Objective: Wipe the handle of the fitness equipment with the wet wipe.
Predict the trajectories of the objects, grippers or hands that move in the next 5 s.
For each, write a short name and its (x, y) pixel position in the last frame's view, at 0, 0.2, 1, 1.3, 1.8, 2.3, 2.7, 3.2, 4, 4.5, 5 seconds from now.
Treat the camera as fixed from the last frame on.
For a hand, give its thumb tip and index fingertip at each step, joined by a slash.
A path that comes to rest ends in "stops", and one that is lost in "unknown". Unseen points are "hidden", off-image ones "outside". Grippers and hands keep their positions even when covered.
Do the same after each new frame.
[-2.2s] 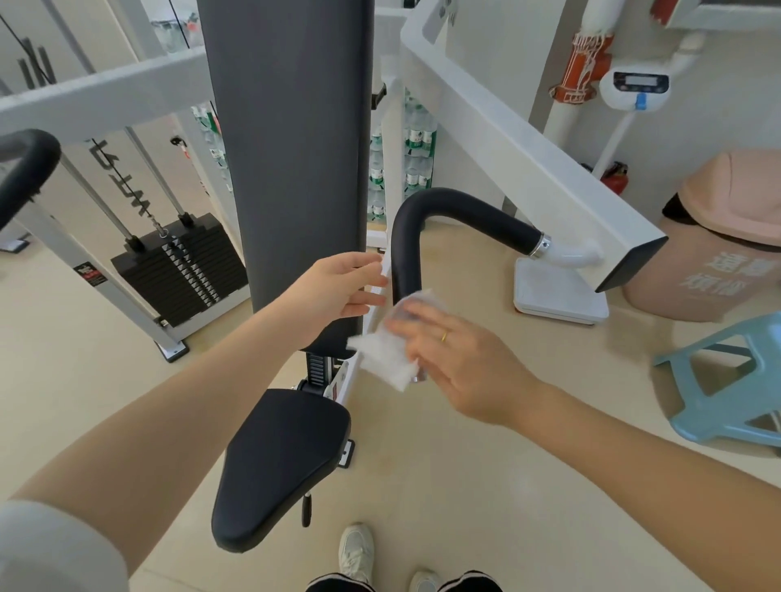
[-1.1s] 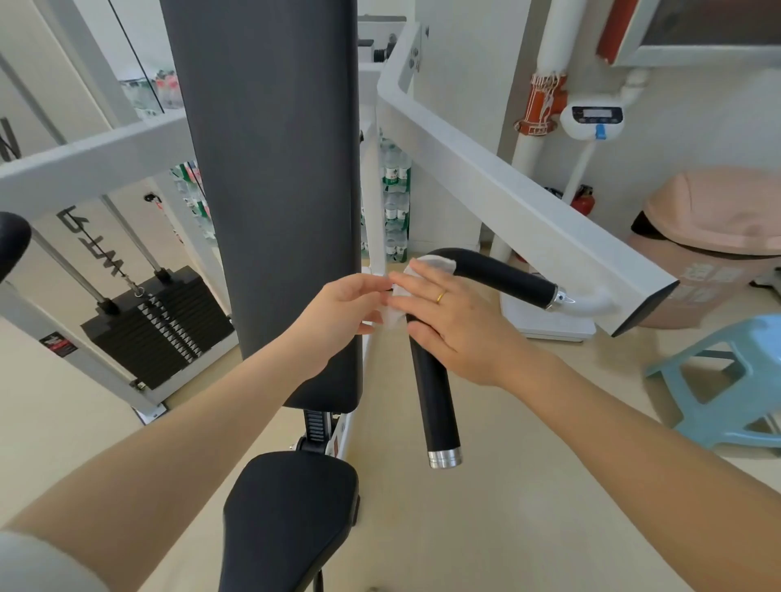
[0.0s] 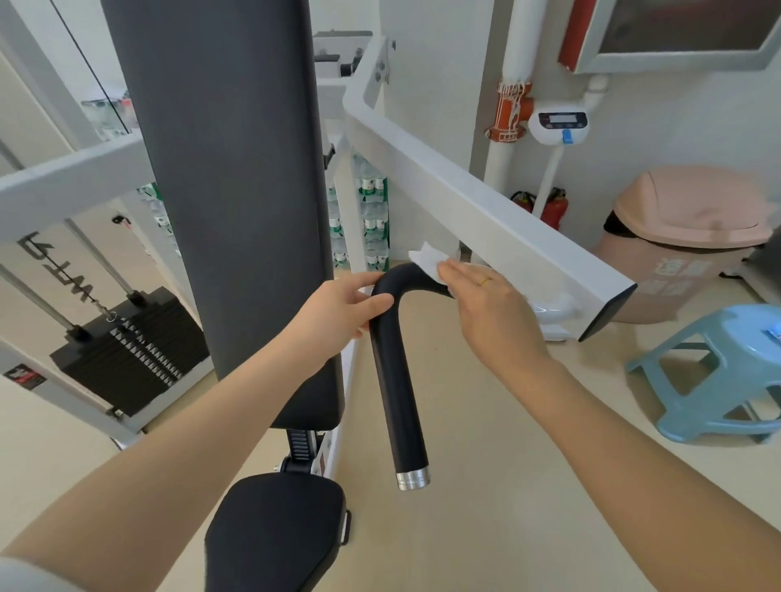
white wet wipe: (431, 261) (458, 263) (393, 284) (414, 294) (416, 308) (433, 412) (384, 486) (385, 439) (385, 262) (439, 263) (405, 261)
left hand: (391, 292)/(393, 267) (389, 292)/(389, 274) (384, 330)/(390, 299) (382, 329)/(373, 291) (383, 330)/(371, 291) (384, 331)/(370, 291) (384, 331)/(368, 289) (353, 331)/(362, 312) (361, 323)/(361, 294) (388, 320)/(369, 282) (395, 326)/(388, 316)
right hand: (464, 301)/(448, 268) (487, 294)/(469, 261) (398, 357)/(389, 297) (423, 285)/(399, 293) (396, 334)/(392, 322) (429, 437)/(418, 428) (418, 477)/(388, 472) (418, 413)/(394, 422) (424, 264)/(395, 250) (464, 293)/(447, 266) (429, 281)/(415, 267)

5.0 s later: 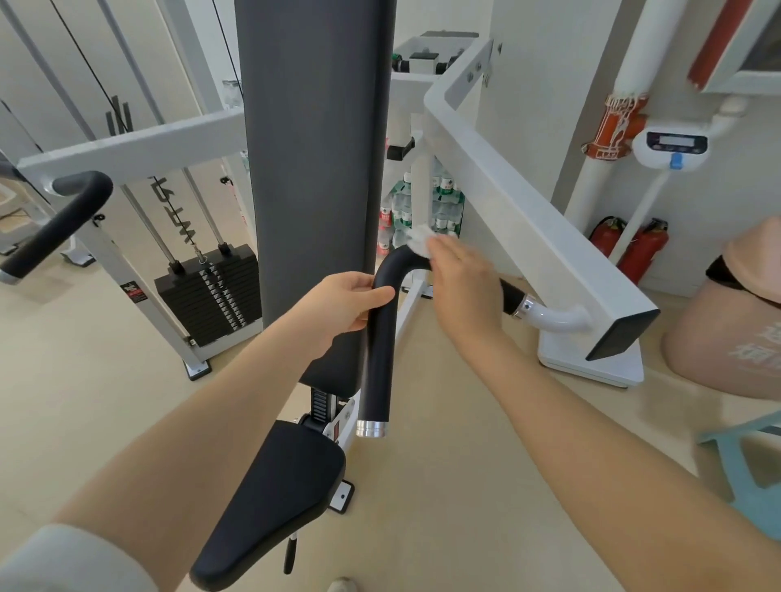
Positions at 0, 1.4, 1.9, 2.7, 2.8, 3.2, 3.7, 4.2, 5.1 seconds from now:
white wet wipe: (420, 240) (407, 329) (346, 319) outside outside outside (55, 183) (84, 190) (96, 183)
left hand: (394, 295)/(392, 286) (384, 296)/(383, 268) (338, 285)/(357, 284) outside outside outside (55, 179)/(73, 169) (59, 183)/(78, 180) (66, 188)/(77, 180)
right hand: (438, 263)/(429, 248) (395, 341)/(381, 338) (350, 306)/(344, 332) outside outside (6, 195)/(6, 196) (34, 183)/(67, 180) (85, 187)/(92, 180) (95, 180)/(109, 173)

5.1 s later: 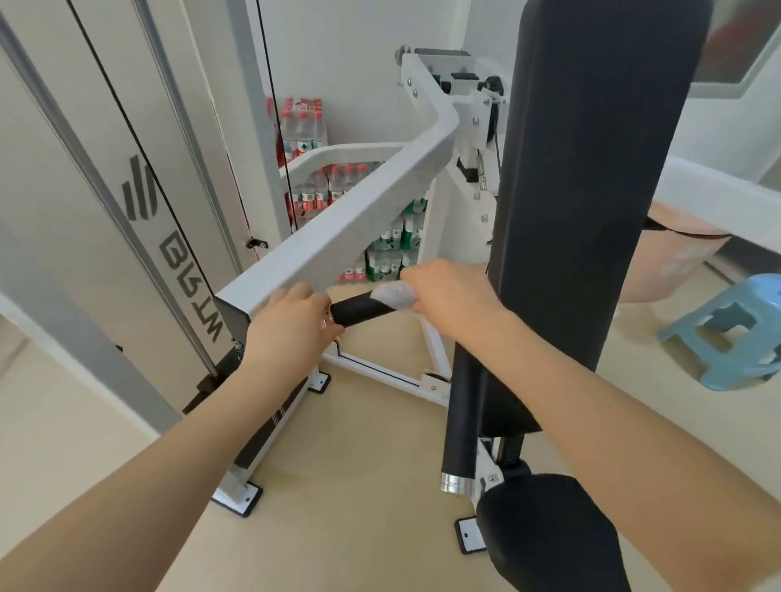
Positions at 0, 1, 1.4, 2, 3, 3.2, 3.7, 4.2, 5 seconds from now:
white wet wipe: (394, 294) (466, 342) (455, 350) (479, 420) (476, 320) (434, 284) (352, 297) (338, 294) (479, 367)
left hand: (342, 319)/(327, 301) (374, 345)/(385, 289) (379, 348)/(389, 284) (463, 401)/(471, 368) (409, 342)/(424, 327) (348, 308)/(354, 281) (344, 323)/(325, 298) (345, 324)/(323, 305) (403, 328)/(438, 283)
right hand: (414, 290)/(405, 274) (470, 371)/(442, 352) (464, 397)/(439, 372) (464, 401)/(445, 397) (454, 318)/(453, 305) (438, 305)/(425, 278) (353, 301)/(366, 315) (352, 309)/(341, 303) (460, 356)/(447, 362)

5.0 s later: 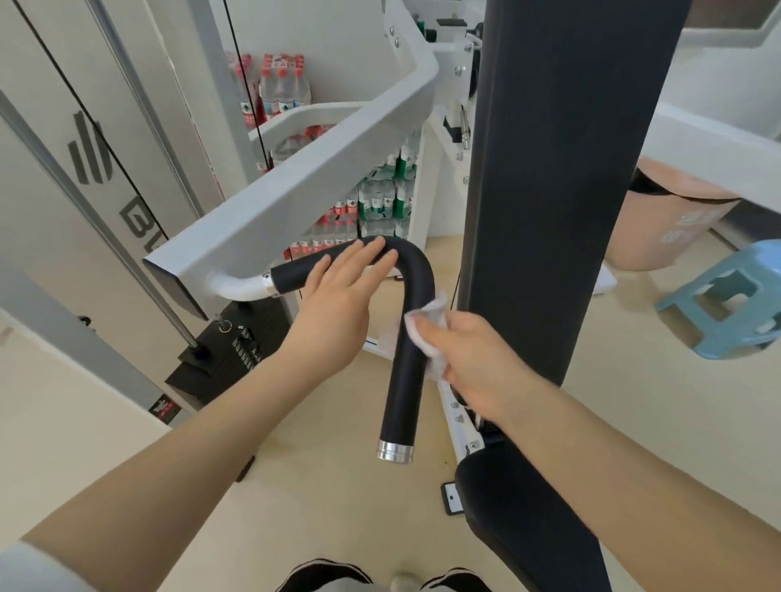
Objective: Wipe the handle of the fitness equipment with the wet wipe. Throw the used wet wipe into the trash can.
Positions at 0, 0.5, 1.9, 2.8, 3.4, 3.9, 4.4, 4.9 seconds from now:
white wet wipe: (427, 332) (393, 256) (427, 333) outside outside outside outside outside
left hand: (350, 292)/(387, 243) (315, 294)/(335, 249) (375, 341)/(400, 326) outside outside outside outside outside
right hand: (405, 321)/(395, 327) (391, 296)/(385, 298) (413, 309)/(383, 322) outside outside outside outside outside

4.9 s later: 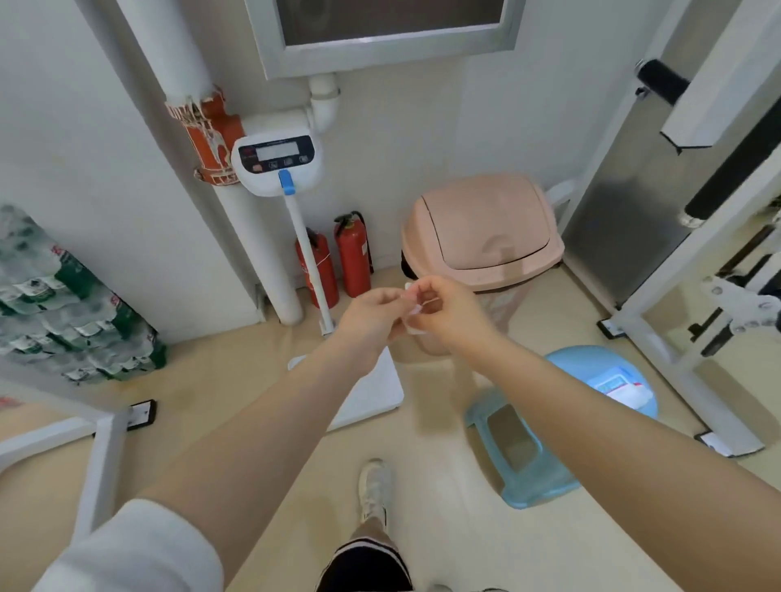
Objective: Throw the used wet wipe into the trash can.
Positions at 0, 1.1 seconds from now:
white wet wipe: (412, 310) (476, 252)
pink trash can swing lid: (484, 222) (477, 204)
left hand: (417, 296)/(419, 301) (446, 253)/(444, 250)
right hand: (405, 315)/(404, 297) (489, 261)/(478, 255)

